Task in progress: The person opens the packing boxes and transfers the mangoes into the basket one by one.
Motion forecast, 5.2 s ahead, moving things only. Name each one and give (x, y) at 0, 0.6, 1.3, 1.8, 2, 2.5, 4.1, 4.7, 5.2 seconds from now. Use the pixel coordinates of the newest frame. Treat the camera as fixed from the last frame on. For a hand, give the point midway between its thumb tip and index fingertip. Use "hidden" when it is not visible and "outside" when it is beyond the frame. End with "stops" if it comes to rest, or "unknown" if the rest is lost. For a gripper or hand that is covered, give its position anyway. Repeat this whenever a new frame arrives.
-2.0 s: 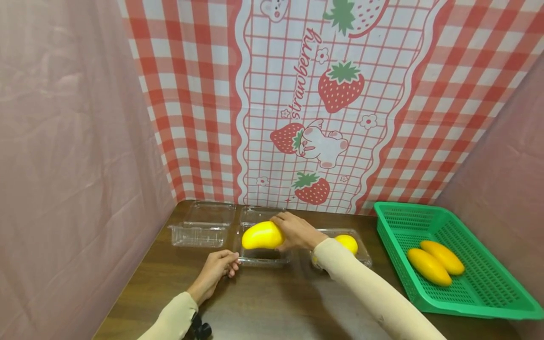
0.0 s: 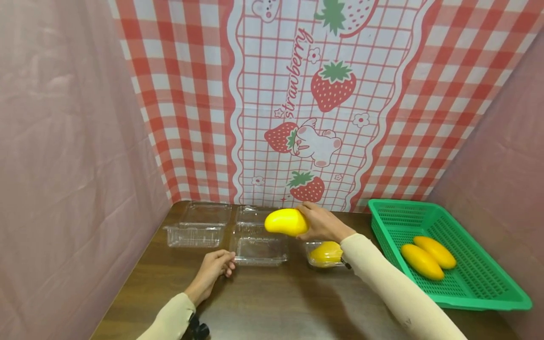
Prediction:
yellow mango: (286, 222) (296, 221) (308, 218) (320, 218) (323, 217) (336, 216) (370, 216) (388, 218) (403, 224)
right hand: (301, 223) (310, 223) (320, 221) (333, 219) (337, 219) (348, 219) (381, 220) (398, 224) (414, 230)

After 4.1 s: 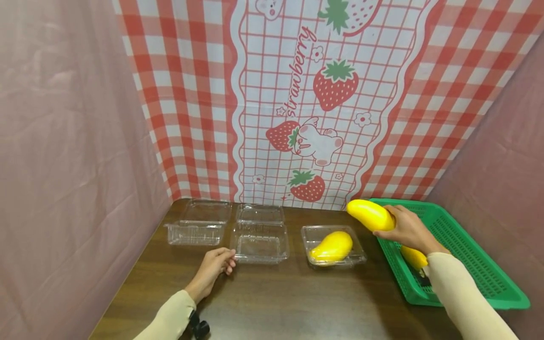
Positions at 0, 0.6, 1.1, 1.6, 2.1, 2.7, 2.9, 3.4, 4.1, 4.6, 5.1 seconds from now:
yellow mango: (371, 215) (390, 219) (405, 225) (416, 232) (413, 233) (406, 229) stops
right hand: (381, 220) (398, 223) (414, 230) (427, 237) (428, 237) (419, 232) (417, 232) (419, 230) (413, 224) (399, 217) (382, 215)

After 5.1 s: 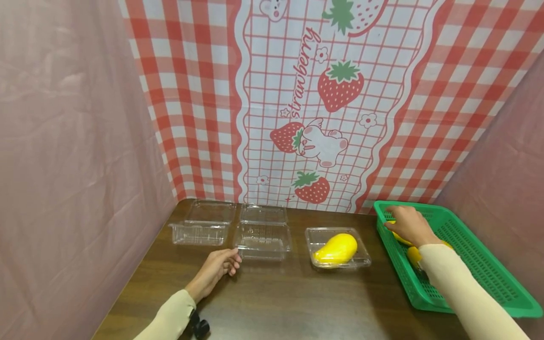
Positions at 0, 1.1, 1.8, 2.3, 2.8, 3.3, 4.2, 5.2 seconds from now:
left hand: (246, 254) (270, 266) (287, 273) (297, 276) (304, 274) (310, 269) (314, 267) (315, 265)
right hand: (387, 217) (348, 227) (332, 248) (324, 259) (326, 264) (325, 263) (318, 264) (315, 260)

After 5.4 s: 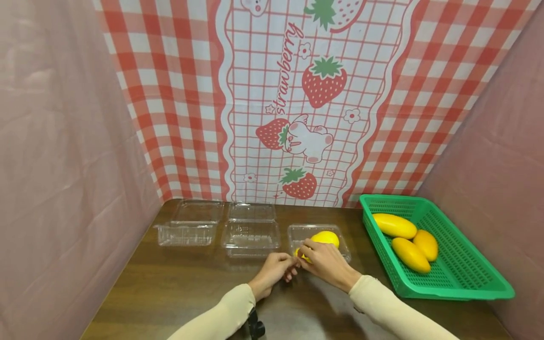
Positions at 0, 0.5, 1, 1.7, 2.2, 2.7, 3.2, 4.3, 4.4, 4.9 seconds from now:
clear plastic clamshell box: (319, 243) (316, 244) (314, 245) (315, 246) (315, 243) (316, 241) (316, 238) (315, 232) stops
right hand: (304, 257) (317, 259) (335, 258) (340, 256) (345, 239) (347, 227) (347, 217) (346, 202) (345, 204) (340, 215)

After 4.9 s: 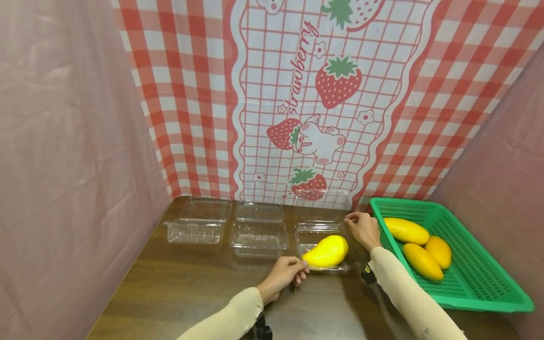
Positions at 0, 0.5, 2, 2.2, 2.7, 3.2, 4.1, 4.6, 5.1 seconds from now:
yellow mango: (327, 252) (327, 252) (327, 252) (327, 252) (326, 253) (325, 254) (324, 253) (326, 252) (334, 243)
clear plastic clamshell box: (323, 233) (322, 236) (320, 241) (320, 241) (321, 242) (321, 241) (321, 241) (324, 242) (324, 244)
right hand: (350, 218) (349, 222) (340, 227) (337, 232) (338, 248) (337, 250) (335, 251) (338, 250) (347, 242)

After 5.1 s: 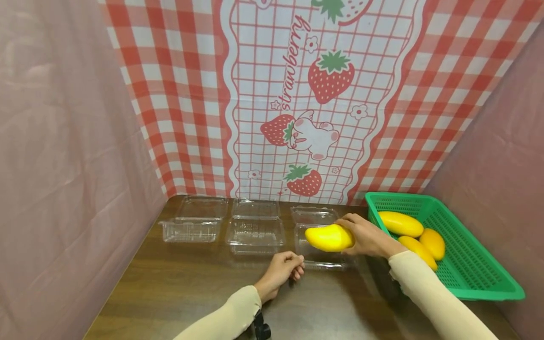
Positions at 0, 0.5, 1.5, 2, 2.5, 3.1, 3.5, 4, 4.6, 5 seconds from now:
yellow mango: (330, 238) (335, 234) (360, 227) (374, 228) (389, 230) (412, 237) (423, 245) (436, 258) (438, 266) (439, 268)
right hand: (342, 237) (348, 234) (372, 229) (383, 230) (398, 232) (422, 240) (432, 248) (448, 262) (452, 269) (454, 269)

